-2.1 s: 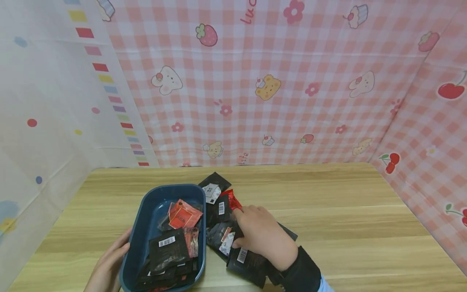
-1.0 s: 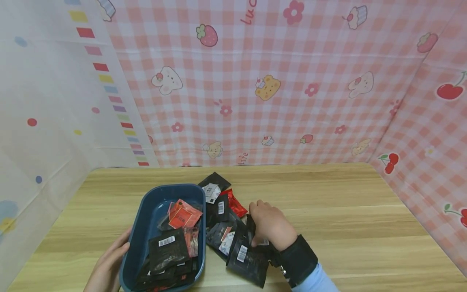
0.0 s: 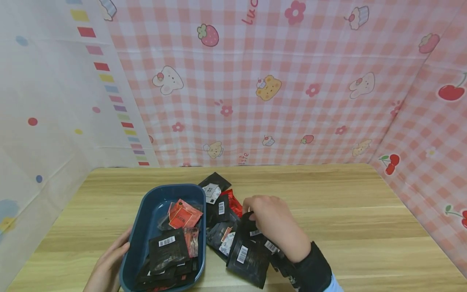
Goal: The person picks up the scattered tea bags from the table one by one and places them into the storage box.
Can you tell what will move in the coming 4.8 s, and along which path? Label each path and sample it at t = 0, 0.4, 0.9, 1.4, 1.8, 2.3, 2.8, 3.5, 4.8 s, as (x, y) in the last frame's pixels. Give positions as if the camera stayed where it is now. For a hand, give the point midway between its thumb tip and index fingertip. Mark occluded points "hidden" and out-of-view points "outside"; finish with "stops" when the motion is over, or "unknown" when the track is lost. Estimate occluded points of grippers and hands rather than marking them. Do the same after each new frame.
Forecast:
black tea bag with green label: (252, 226) (240, 221) (201, 226) (170, 253) (166, 261) (169, 247) stops
right hand: (248, 212) (237, 211) (209, 223) (180, 252) (177, 260) (177, 263) (175, 262) (223, 243) (266, 234)

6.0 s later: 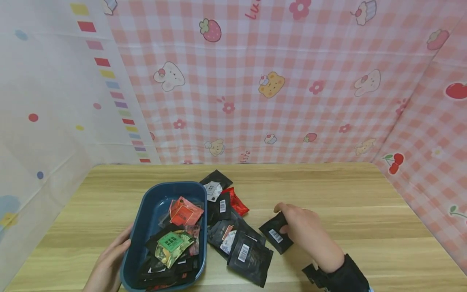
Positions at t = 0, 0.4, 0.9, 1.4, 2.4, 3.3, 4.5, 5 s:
black tea bag with beige label: (279, 232) (277, 226) (267, 218) (245, 212) (169, 243) (171, 239) (181, 231) (181, 231)
right hand: (275, 219) (277, 217) (272, 213) (249, 207) (182, 238) (176, 247) (243, 233) (243, 239)

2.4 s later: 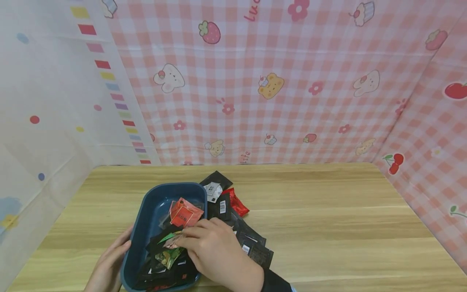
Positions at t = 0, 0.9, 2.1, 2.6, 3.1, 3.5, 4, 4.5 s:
black tea bag with beige label: (169, 243) (171, 240) (182, 231) stops
black tea bag with red-orange label: (258, 254) (258, 254) (248, 261) (247, 261) (247, 255) (248, 250) (247, 241) hidden
right hand: (182, 239) (176, 248) (243, 234) (243, 240) (246, 230) (248, 223) (248, 214) unknown

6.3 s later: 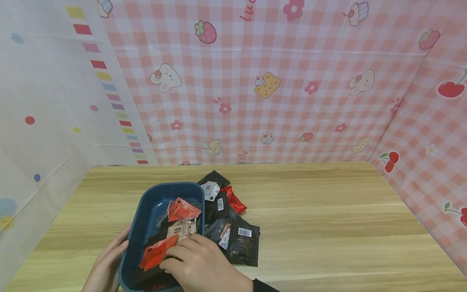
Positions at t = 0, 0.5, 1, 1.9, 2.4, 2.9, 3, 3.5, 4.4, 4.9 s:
black tea bag with teal label: (244, 244) (244, 244) (244, 244) (241, 246) (242, 248) (243, 251) (243, 250) (244, 245) (213, 209) (178, 237)
right hand: (162, 265) (166, 261) (197, 229) (239, 230) (244, 234) (243, 231) (243, 229) (245, 219) (220, 205) (188, 230)

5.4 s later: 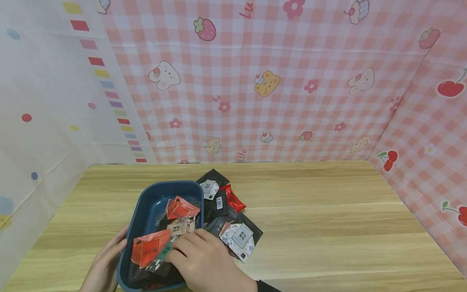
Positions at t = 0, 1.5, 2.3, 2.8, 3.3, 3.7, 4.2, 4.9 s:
black tea bag with teal label: (163, 256) (167, 247) stops
black tea bag with white floral label: (242, 237) (242, 237) (242, 237) (237, 240) (237, 241) (236, 236) (217, 231) (188, 224)
right hand: (169, 254) (168, 262) (210, 224) (237, 225) (237, 229) (240, 209) (235, 212) (189, 224)

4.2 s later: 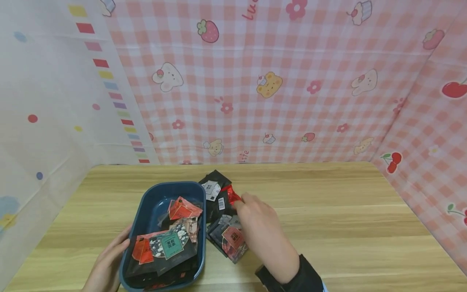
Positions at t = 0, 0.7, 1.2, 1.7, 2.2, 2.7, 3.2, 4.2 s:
black tea bag with white floral label: (219, 233) (190, 225) (165, 249) stops
right hand: (237, 213) (191, 225) (170, 255) (169, 257) (179, 238) (212, 218) (227, 228) (223, 227)

